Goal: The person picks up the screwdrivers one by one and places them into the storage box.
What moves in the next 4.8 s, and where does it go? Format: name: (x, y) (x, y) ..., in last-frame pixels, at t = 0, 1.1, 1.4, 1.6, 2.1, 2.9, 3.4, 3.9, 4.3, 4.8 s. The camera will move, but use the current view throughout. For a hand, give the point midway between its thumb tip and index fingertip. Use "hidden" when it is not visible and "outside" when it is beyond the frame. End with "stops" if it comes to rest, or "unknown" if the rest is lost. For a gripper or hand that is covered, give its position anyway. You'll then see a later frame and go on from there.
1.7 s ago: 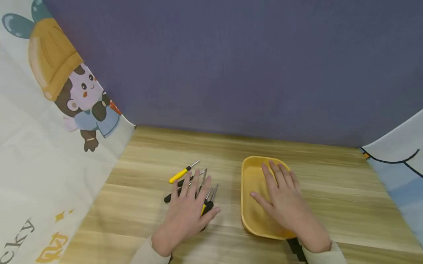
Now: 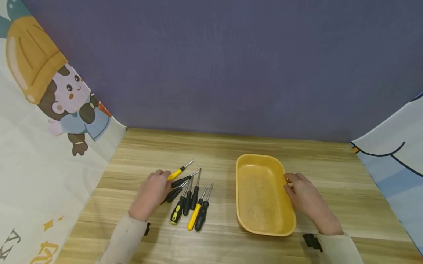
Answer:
yellow-handled screwdriver: (178, 172) (179, 172) (179, 171) (179, 171) (198, 173) (255, 173) (274, 169) (267, 186) (267, 191) (280, 185)
left hand: (171, 180) (177, 179) (177, 179) (178, 179) (196, 182) (250, 181) (272, 177) (273, 181) (274, 184) (272, 185)

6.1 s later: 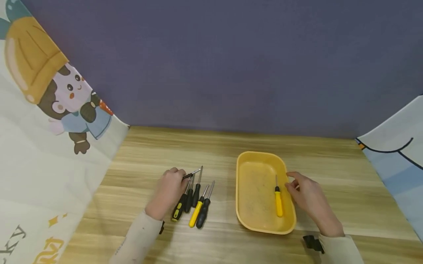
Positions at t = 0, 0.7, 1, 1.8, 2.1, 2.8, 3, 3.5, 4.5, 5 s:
small black screwdriver: (187, 176) (188, 174) (189, 174) (189, 171) (196, 171) (235, 165) (246, 166) (269, 172) (273, 199) (273, 197)
left hand: (188, 180) (186, 180) (186, 180) (189, 180) (196, 180) (234, 173) (247, 175) (272, 181) (279, 192) (277, 194)

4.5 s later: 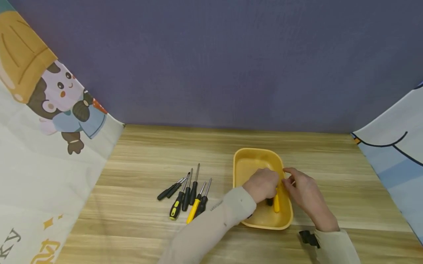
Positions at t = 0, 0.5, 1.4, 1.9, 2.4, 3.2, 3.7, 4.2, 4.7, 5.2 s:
small black screwdriver: (169, 191) (169, 191) (169, 191) (169, 191) (169, 191) (171, 186) (170, 182) (169, 180) (188, 172) (212, 170)
left hand: (275, 192) (272, 195) (234, 204) (203, 195) (174, 189) (168, 193) (168, 191) (169, 188) (187, 182) (212, 176)

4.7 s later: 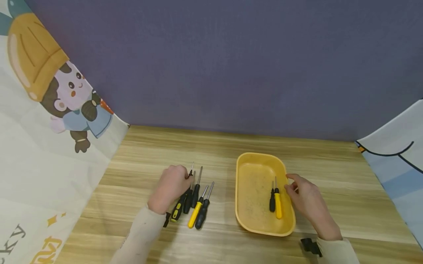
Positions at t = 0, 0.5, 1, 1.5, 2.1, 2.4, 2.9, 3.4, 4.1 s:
small black screwdriver: (190, 174) (215, 172) (247, 173) (266, 190) (264, 199) (268, 201) (269, 197) stops
left hand: (189, 184) (215, 178) (248, 179) (271, 186) (272, 193) (272, 191) (264, 193) (241, 197) (208, 208)

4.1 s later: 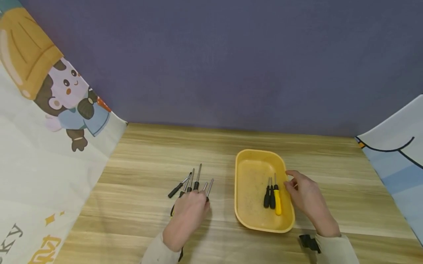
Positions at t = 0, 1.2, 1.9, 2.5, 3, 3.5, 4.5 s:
large black screwdriver: (208, 199) (209, 200) (230, 191) (265, 189) (270, 202) (272, 205) (267, 193)
left hand: (206, 206) (208, 210) (233, 189) (271, 183) (280, 193) (281, 192) (237, 197)

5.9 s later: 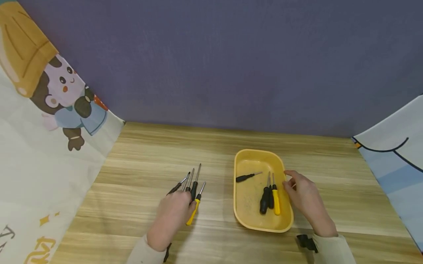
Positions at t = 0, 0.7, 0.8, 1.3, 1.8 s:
yellow-handled screwdriver: (196, 205) (200, 204) (200, 204) (205, 199) (226, 176)
left hand: (193, 207) (199, 213) (199, 214) (204, 207) (227, 183)
right hand: (288, 178) (287, 178) (287, 178) (287, 178) (283, 169)

